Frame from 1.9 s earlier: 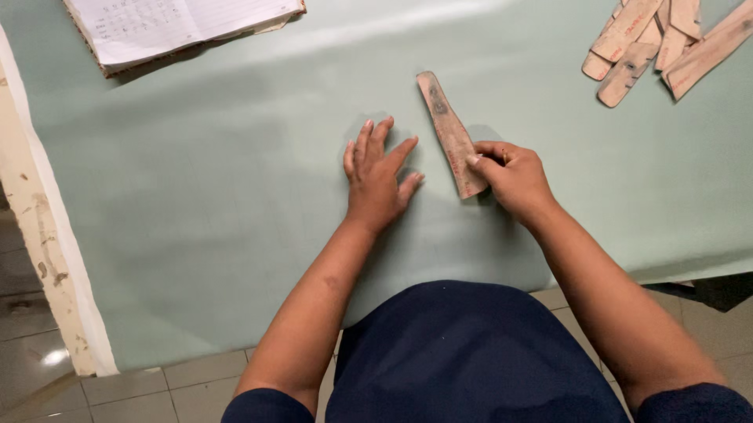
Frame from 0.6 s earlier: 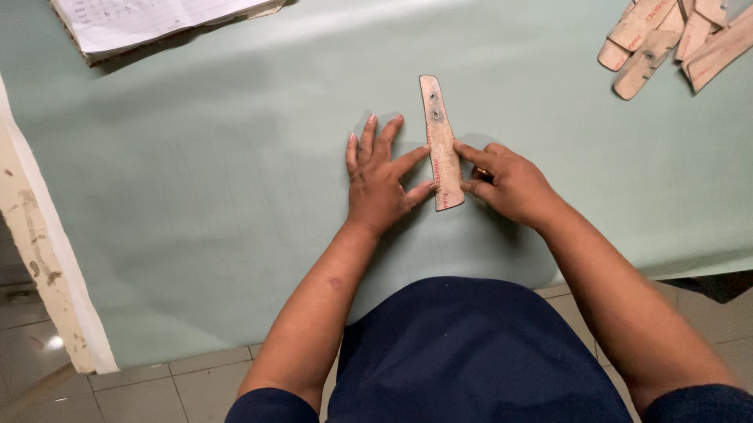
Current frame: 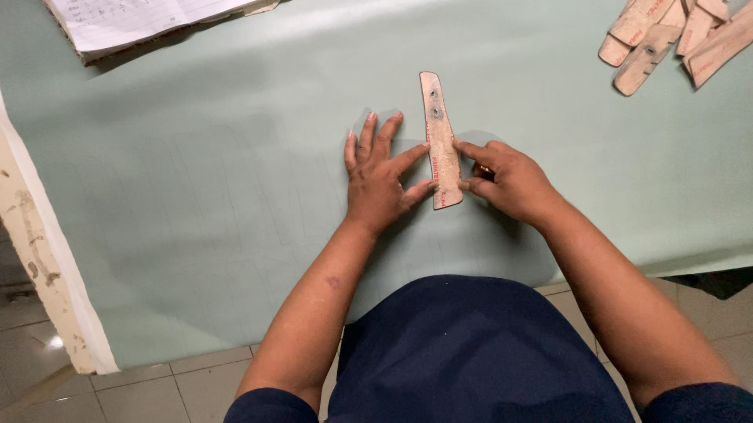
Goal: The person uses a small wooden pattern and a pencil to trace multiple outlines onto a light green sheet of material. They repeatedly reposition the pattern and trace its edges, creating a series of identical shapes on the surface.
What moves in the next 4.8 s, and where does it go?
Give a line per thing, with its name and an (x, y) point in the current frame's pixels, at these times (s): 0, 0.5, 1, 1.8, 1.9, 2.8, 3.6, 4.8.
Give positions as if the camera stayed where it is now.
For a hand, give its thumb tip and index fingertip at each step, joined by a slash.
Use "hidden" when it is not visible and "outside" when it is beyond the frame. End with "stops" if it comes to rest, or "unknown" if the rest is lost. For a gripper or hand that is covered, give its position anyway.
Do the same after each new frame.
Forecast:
tapered wooden pattern with two holes: (440, 141) (443, 140) (444, 139) (445, 140) (446, 142) (440, 112) (442, 132) (450, 145)
small thin tracing pencil: (484, 169) (487, 169) (488, 167) (469, 124) (453, 122) (435, 144) (439, 70) (456, 215)
left hand: (435, 186)/(428, 149) (436, 186)/(432, 156) (438, 186)/(433, 154) (459, 192)/(452, 168) (462, 195)/(444, 160) (453, 200)/(451, 185) (447, 174)/(443, 127) (439, 190)/(441, 150)
right hand: (464, 186)/(453, 142) (469, 184)/(457, 142) (470, 183)/(458, 139) (471, 129)/(460, 118) (459, 129)/(454, 124) (432, 147)/(436, 149) (439, 72)/(440, 72) (456, 223)/(456, 216)

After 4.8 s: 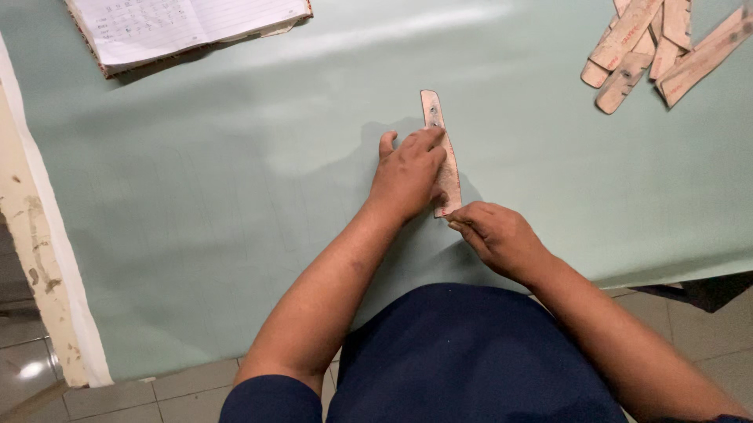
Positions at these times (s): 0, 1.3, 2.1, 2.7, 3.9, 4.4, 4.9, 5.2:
tapered wooden pattern with two holes: (447, 155) (443, 154) (444, 153) (515, 118) (471, 136) stops
small thin tracing pencil: (454, 220) (446, 109) (477, 120) hidden hidden hidden hidden (516, 151)
left hand: (437, 197)/(439, 160) (438, 177)/(438, 161) (440, 177)/(431, 138) (443, 174)/(431, 130) (459, 167)/(456, 132) (472, 177)/(459, 131) stops
right hand: (454, 227)/(453, 221) (452, 109)/(451, 106) (472, 129)/(464, 130) (547, 120)/(534, 118) (492, 180)/(486, 130) (494, 178)/(489, 129) (507, 163)/(491, 130) (509, 161)/(494, 135)

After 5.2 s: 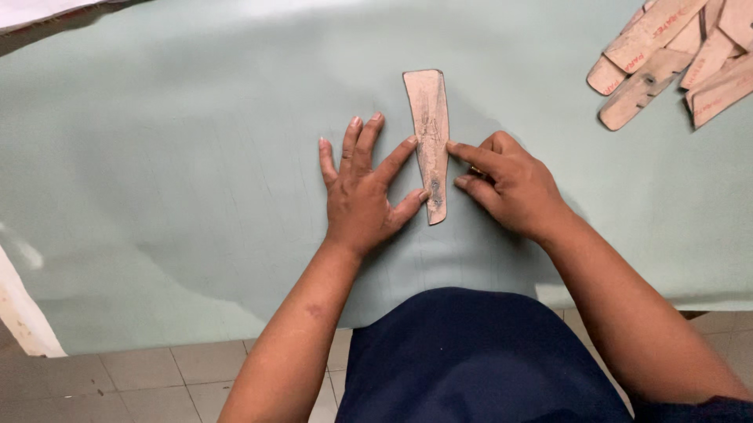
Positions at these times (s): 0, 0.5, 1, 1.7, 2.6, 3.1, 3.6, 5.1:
tapered wooden pattern with two holes: (432, 145) (432, 147) (435, 148) (437, 151) (443, 139) (443, 108) (442, 143) (439, 148)
small thin tracing pencil: (474, 172) (473, 175) (476, 173) (479, 175) (452, 140) (428, 154) (415, 72) (458, 229)
left hand: (425, 196)/(415, 143) (428, 198)/(416, 147) (429, 197)/(408, 154) (431, 197)/(420, 152) (458, 200)/(439, 153) (453, 203)/(450, 173) (449, 199)/(446, 186) (429, 204)/(437, 180)
right hand: (465, 182)/(453, 149) (458, 193)/(452, 153) (451, 199)/(455, 150) (451, 199)/(455, 150) (455, 151)/(457, 140) (421, 160)/(429, 156) (413, 74)/(416, 73) (458, 238)/(459, 229)

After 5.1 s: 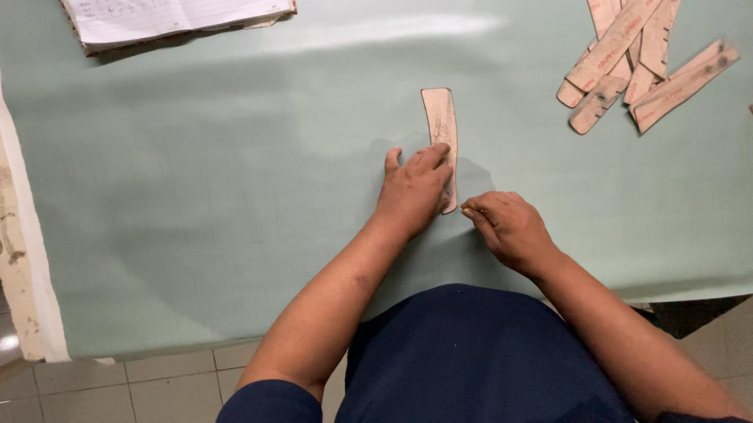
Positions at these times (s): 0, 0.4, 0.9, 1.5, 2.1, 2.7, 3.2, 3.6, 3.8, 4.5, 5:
tapered wooden pattern with two holes: (447, 145) (447, 146) (447, 147) (447, 150) (446, 150) (402, 124) (477, 179) (476, 145) (471, 153) stops
small thin tracing pencil: (467, 207) (454, 216) (446, 168) (461, 178) (457, 199) (537, 191) (515, 177) (510, 163) (502, 172) stops
left hand: (440, 192)/(446, 171) (438, 191)/(444, 175) (430, 162)/(440, 166) (436, 165)/(440, 159) (436, 165)/(440, 160) (403, 168)/(377, 142) (456, 161)/(464, 148) (452, 178)/(456, 151) (452, 185)/(447, 147) (461, 194)/(457, 162) (460, 194)/(457, 161)
right hand: (468, 213)/(468, 208) (456, 223)/(456, 218) (445, 175)/(445, 168) (462, 182)/(462, 177) (458, 204)/(458, 199) (528, 198)/(511, 187) (502, 188)/(492, 188) (488, 172)/(497, 163) (484, 181)/(495, 172) (490, 187)/(485, 157) (490, 187)/(484, 156)

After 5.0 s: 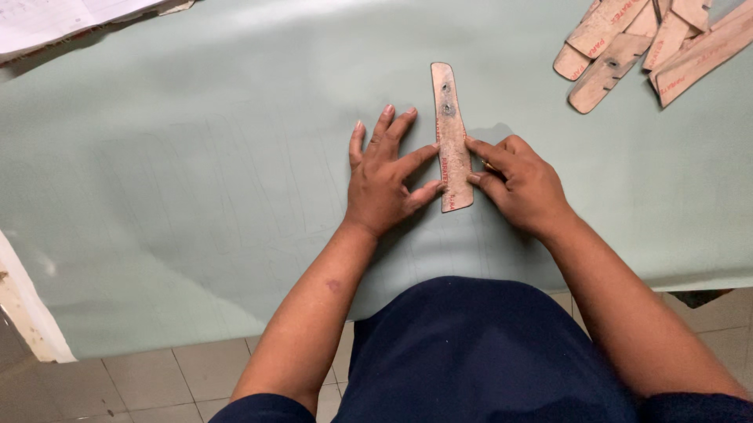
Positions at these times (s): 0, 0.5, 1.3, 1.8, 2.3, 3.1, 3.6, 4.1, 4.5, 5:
small thin tracing pencil: (488, 166) (488, 165) (480, 142) (473, 125) (445, 122) (474, 71) (495, 196) (478, 211) (465, 213) (485, 142)
left hand: (440, 187)/(436, 150) (441, 187)/(437, 151) (440, 184)/(439, 153) (469, 195)/(450, 157) (469, 195)/(465, 167) (460, 181)/(462, 136) (454, 184)/(459, 163) (452, 169)/(455, 150) (450, 157)/(460, 143) (450, 149)/(457, 135)
right hand: (475, 178)/(468, 142) (474, 178)/(468, 142) (474, 179)/(471, 142) (471, 133)/(469, 126) (443, 129)/(449, 125) (470, 75)/(473, 70) (494, 203)/(494, 197) (481, 219)/(480, 212) (459, 218)/(459, 212) (475, 140)/(478, 134)

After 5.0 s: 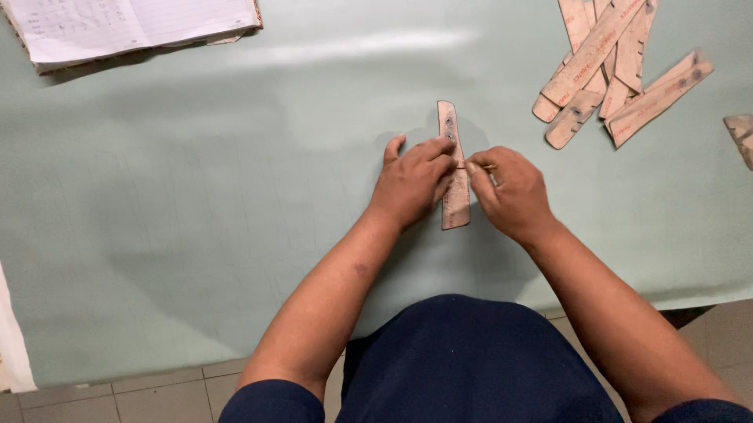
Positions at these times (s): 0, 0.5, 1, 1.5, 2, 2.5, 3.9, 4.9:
tapered wooden pattern with two holes: (456, 167) (457, 165) (457, 166) (455, 169) (451, 171) (450, 165) (491, 157) (478, 161)
small thin tracing pencil: (478, 167) (469, 121) (473, 135) (518, 160) hidden hidden (519, 152) (517, 188)
left hand: (446, 175)/(451, 164) (446, 180)/(450, 167) (446, 180)/(450, 165) (444, 179)/(449, 161) (444, 180)/(449, 157) (467, 204)/(444, 152) (447, 197)/(439, 157) (441, 197)/(448, 168)
right hand: (469, 165)/(472, 160) (465, 122)/(464, 116) (469, 135)/(469, 132) (516, 167)/(519, 150) (525, 188)/(537, 170) (512, 179)/(525, 158) (497, 160)/(502, 146) (505, 194)/(499, 169)

